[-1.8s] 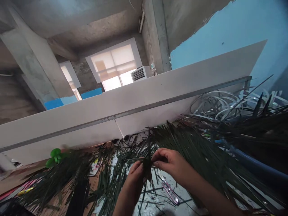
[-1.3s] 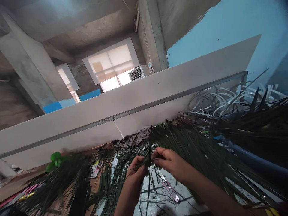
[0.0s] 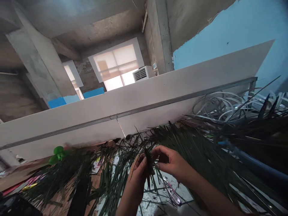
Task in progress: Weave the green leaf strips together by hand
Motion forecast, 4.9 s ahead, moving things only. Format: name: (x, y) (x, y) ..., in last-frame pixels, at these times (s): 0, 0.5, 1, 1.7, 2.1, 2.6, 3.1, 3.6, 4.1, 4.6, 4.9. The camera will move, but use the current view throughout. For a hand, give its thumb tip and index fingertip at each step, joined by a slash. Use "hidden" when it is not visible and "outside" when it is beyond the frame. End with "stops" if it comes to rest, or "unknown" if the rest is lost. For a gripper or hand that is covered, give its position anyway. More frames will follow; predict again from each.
left hand: (148, 158)/(149, 156) (155, 164)/(152, 167) (151, 160)/(153, 159) (148, 158)/(149, 163) (152, 161)/(152, 164) (148, 158)/(148, 158) (151, 160)/(152, 159) (153, 161)/(155, 158) (151, 162)/(154, 158) stops
right hand: (156, 165)/(152, 157) (156, 150)/(158, 153) (154, 153)/(156, 158) (152, 158)/(155, 160) (153, 157)/(157, 160) (153, 159)/(156, 163) (154, 159)/(155, 163) (155, 158)/(154, 159) (154, 153)/(157, 159) (155, 158)/(160, 162) (155, 155)/(159, 160)

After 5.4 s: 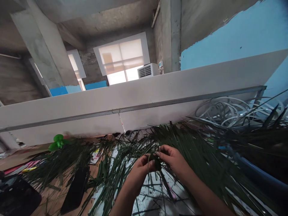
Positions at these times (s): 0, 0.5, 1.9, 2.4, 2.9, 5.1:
woven green leaf piece: (153, 159) (153, 159) (156, 163) (151, 158) (151, 159) (143, 160)
left hand: (156, 161)/(158, 157) (157, 161)/(159, 159) (160, 169)/(160, 168) (150, 156)/(151, 156) (150, 157)/(152, 156) (142, 157)/(143, 157)

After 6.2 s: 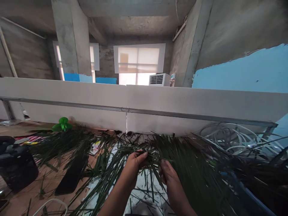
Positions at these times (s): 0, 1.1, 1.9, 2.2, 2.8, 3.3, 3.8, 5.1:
woven green leaf piece: (151, 158) (152, 160) (153, 189) (153, 191) (153, 188) (146, 157) (144, 155) (146, 156)
left hand: (149, 153)/(149, 154) (152, 154)/(149, 154) (158, 189)/(153, 193) (157, 191)/(151, 193) (157, 190)/(152, 190) (146, 152)/(144, 155) (142, 149)/(140, 149) (146, 152)/(144, 152)
right hand: (161, 160)/(158, 162) (163, 162)/(159, 163) (167, 170)/(165, 173) (165, 173)/(164, 178) (165, 172)/(166, 178) (174, 153)/(171, 156) (158, 169)/(156, 165) (180, 154)/(177, 152)

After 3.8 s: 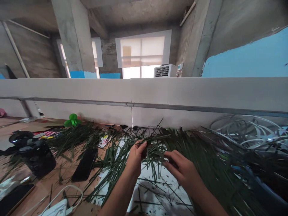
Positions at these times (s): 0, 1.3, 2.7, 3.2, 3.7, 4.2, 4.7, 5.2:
woven green leaf piece: (150, 148) (152, 149) (162, 156) (166, 157) (162, 157) (162, 158) (165, 161) (162, 160)
left hand: (148, 142)/(146, 143) (152, 145)/(150, 145) (163, 155)/(158, 157) (166, 154)/(164, 158) (163, 152)/(161, 155) (164, 153)/(160, 156) (170, 164)/(168, 161) (165, 155)/(161, 155)
right hand: (165, 161)/(163, 158) (188, 147)/(184, 145) (167, 156)/(166, 158) (165, 158)/(165, 153) (166, 156)/(165, 154) (165, 157)/(166, 158) (168, 154)/(167, 154) (170, 152)/(170, 153)

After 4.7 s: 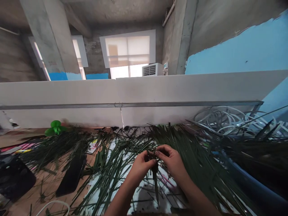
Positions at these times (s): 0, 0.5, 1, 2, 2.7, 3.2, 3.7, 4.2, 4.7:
woven green leaf piece: (153, 158) (150, 158) (150, 160) (148, 166) (150, 169) (152, 173) (157, 175) (156, 175) (152, 172)
pink metal cutting tool: (166, 181) (166, 181) (166, 181) hidden (169, 178) (164, 174) (164, 175) (165, 177) (172, 171)
left hand: (158, 161)/(156, 158) (153, 153)/(150, 153) (152, 156)/(149, 154) (149, 161)/(147, 160) (150, 166)/(150, 166) (153, 169)/(152, 170) (157, 172)/(155, 172) (158, 172)/(155, 173) (153, 170)/(153, 166)
right hand: (155, 151)/(155, 151) (157, 149)/(158, 150) (160, 156)/(159, 158) (164, 178)/(160, 175) (167, 167)/(163, 168) (165, 166)/(159, 171) (165, 166)/(160, 172) (166, 166)/(162, 173) (173, 162)/(169, 165)

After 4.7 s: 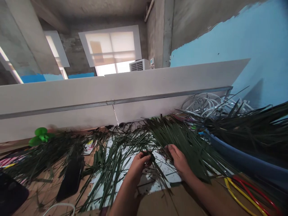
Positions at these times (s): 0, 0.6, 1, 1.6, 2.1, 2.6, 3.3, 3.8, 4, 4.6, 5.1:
woven green leaf piece: (151, 158) (152, 158) (149, 161) (152, 165) (150, 161) (146, 156) (147, 156) (149, 157) (149, 156) (147, 157) (152, 160)
pink metal cutting tool: (168, 153) (159, 159) hidden hidden hidden hidden hidden hidden hidden hidden hidden
left hand: (152, 156)/(151, 153) (153, 155)/(151, 154) (150, 161)/(151, 160) (152, 167)/(154, 166) (152, 162)/(151, 160) (146, 152)/(142, 153) (145, 152)/(142, 154) (147, 152)/(142, 152) (148, 153)/(145, 151) (146, 152)/(143, 153) (147, 151)/(144, 145)
right hand: (168, 145)/(165, 150) (158, 156)/(158, 159) (163, 154)/(162, 156) (162, 158)/(162, 162) (162, 155)/(162, 158) (157, 161)/(156, 165) (159, 159)/(155, 157) (159, 162)/(155, 160) (158, 163)/(154, 164) (157, 170)/(150, 169) (159, 156)/(157, 159)

